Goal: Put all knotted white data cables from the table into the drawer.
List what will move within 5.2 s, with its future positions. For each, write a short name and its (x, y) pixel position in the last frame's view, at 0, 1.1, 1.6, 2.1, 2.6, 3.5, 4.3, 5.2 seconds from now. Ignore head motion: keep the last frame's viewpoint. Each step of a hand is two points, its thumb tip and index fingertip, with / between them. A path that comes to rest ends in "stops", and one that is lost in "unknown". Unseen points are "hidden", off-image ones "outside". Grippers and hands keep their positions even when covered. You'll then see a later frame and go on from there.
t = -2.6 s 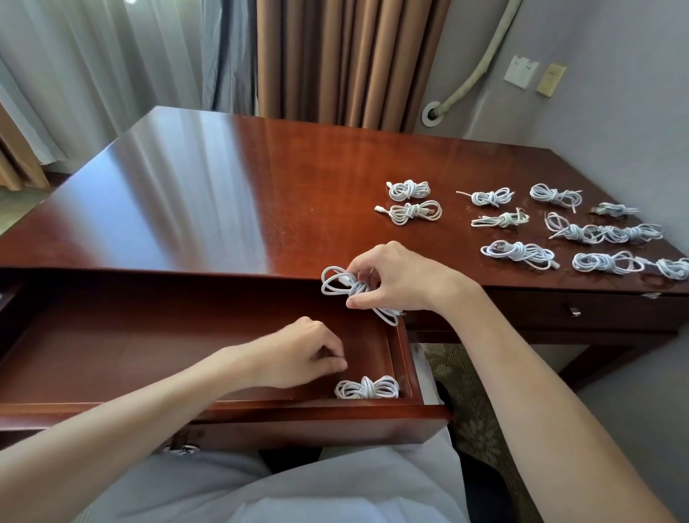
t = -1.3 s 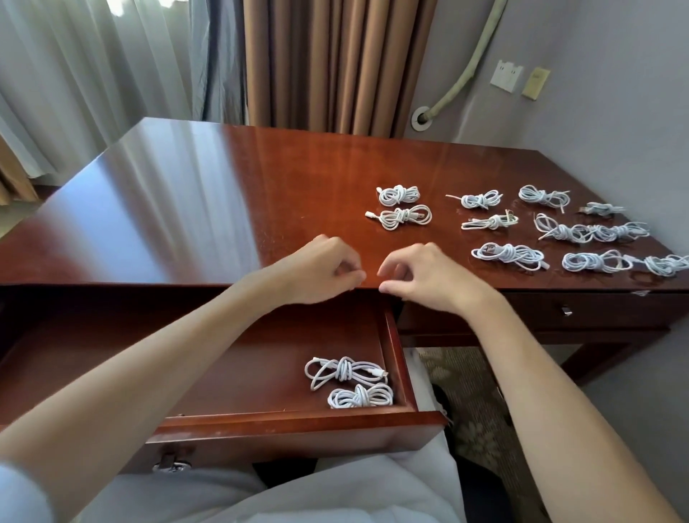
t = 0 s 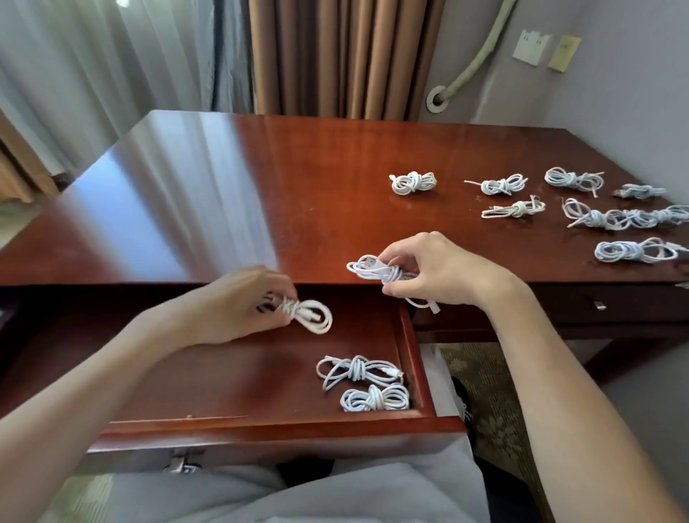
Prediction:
knotted off-white cable: (293, 310) (286, 401) stops
knotted white cable: (390, 274) (260, 333) (271, 366) stops
compact knotted white cable: (412, 183) (412, 183) (412, 183) (412, 183) (412, 183) (392, 208) (283, 329) (286, 340)
knotted cream-white cable: (516, 209) (516, 209) (516, 209) (516, 209) (516, 209) (492, 219) (360, 313) (358, 337)
left hand: (294, 316)/(295, 308) (226, 364)/(206, 378) (228, 348)/(216, 363) (317, 277)/(311, 290) (419, 223)/(411, 222) (396, 213)/(391, 196) (292, 336)/(289, 308) (308, 299)/(304, 303)
right hand: (382, 289)/(374, 266) (255, 354)/(249, 326) (267, 386)/(260, 355) (349, 279)/(345, 279) (468, 234)/(462, 216) (490, 219)/(493, 213) (355, 314)/(353, 309) (379, 289)/(368, 291)

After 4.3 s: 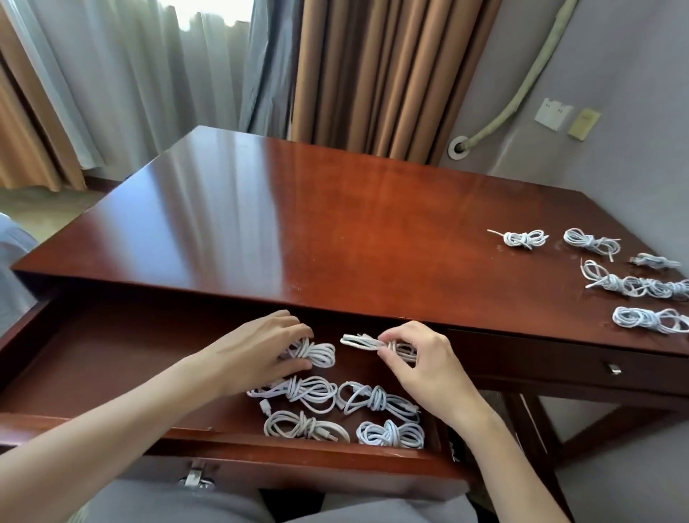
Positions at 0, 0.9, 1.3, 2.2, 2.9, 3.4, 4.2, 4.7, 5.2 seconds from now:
knotted cream-white cable: (385, 346) (380, 370) stops
knotted white cable: (523, 238) (523, 238) (523, 238) (527, 238) (473, 253) (317, 281) (214, 405) (208, 413) (207, 415)
loosely knotted white cable: (611, 281) (611, 281) (611, 281) (606, 277) (548, 253) (398, 270) (249, 315) (217, 340) (190, 375)
left hand: (317, 360)/(314, 331) (340, 326)/(332, 329) (431, 290)/(419, 294) (533, 244)/(517, 230) (481, 263)/(473, 247) (328, 295)/(325, 279) (216, 417)/(233, 396) (209, 411)/(221, 401) (164, 401)/(162, 401)
right hand: (380, 346)/(377, 341) (407, 325)/(395, 325) (471, 303)/(459, 298) (625, 289)/(600, 269) (539, 263)/(537, 254) (392, 284)/(389, 276) (247, 326)/(251, 316) (216, 360)/(227, 342) (194, 393)/(207, 375)

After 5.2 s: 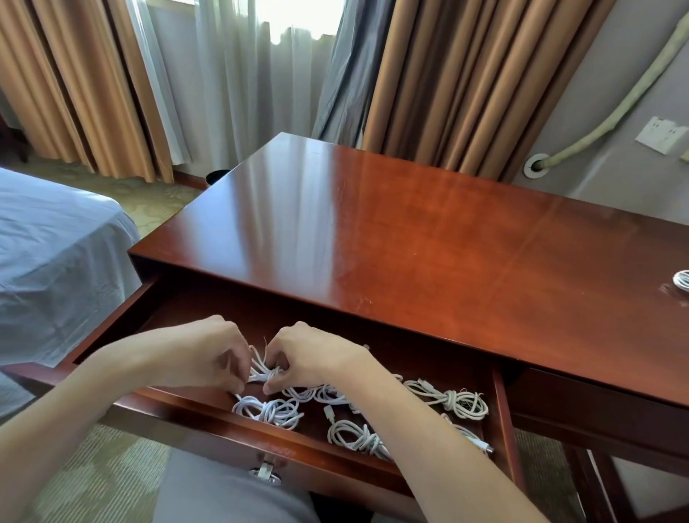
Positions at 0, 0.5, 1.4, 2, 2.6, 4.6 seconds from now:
loosely knotted white cable: (264, 372) (274, 386) stops
knotted white cable: (681, 281) (681, 281) (681, 281) (681, 281) outside (196, 348)
knotted white cable: outside outside outside outside outside (284, 332)
left hand: (238, 393)/(240, 394) (265, 411)/(280, 409) (445, 316)/(438, 314) (641, 343)/(635, 336) outside (184, 359)/(194, 341)
right hand: (263, 390)/(277, 374) (265, 382)/(270, 376) (472, 323)/(473, 315) outside outside (291, 341)/(286, 323)

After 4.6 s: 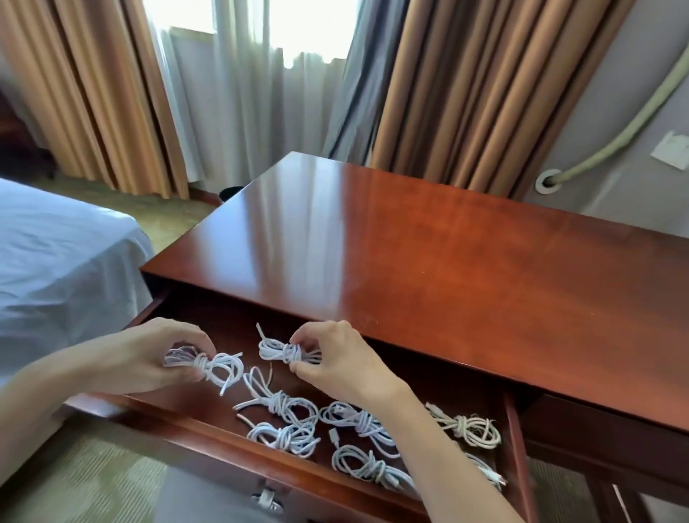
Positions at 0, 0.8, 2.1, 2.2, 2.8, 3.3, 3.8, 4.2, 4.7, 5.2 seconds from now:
knotted white cable: (202, 364) (199, 409) hidden hidden hidden hidden hidden hidden (190, 401) (190, 401)
knotted white cable: (289, 352) (285, 372) (295, 382) stops
knotted white cable: outside outside outside outside outside outside outside (662, 348) (368, 301) (200, 347)
knotted white cable: outside outside outside outside outside outside outside outside (467, 287) (285, 318)
left hand: (190, 377)/(200, 358) (197, 411)/(205, 409) (461, 291)/(457, 303) (504, 301)/(502, 312) outside outside outside (661, 349)/(642, 343) (363, 310)/(367, 299) (199, 355)/(201, 347)
right hand: (296, 361)/(291, 342) (284, 375)/(287, 358) (488, 312)/(486, 313) (530, 320)/(527, 322) outside outside outside outside (456, 297)/(469, 299) (296, 327)/(313, 326)

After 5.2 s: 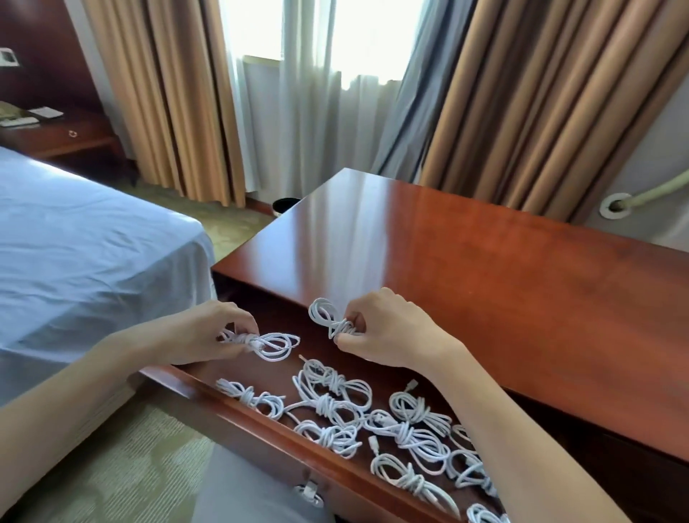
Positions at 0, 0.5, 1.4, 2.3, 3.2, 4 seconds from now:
knotted white cable: (256, 343) (262, 371) (249, 376) hidden hidden hidden
knotted white cable: (336, 324) (317, 322) (246, 341) (304, 345) stops
left hand: (255, 350)/(256, 343) (258, 374)/(260, 368) (222, 323)/(229, 325) (489, 323)/(494, 331) outside outside
right hand: (345, 334)/(360, 334) (329, 334)/(348, 334) (250, 352)/(270, 344) (527, 329)/(535, 330) outside outside

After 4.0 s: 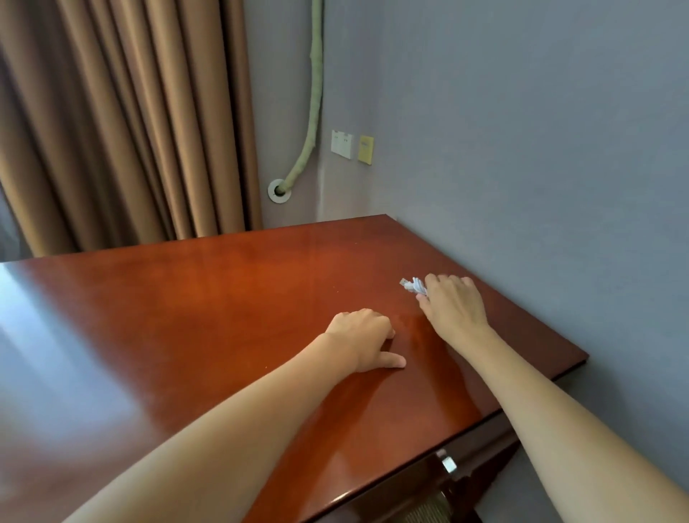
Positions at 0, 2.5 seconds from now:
right hand: (420, 290)/(429, 286) outside

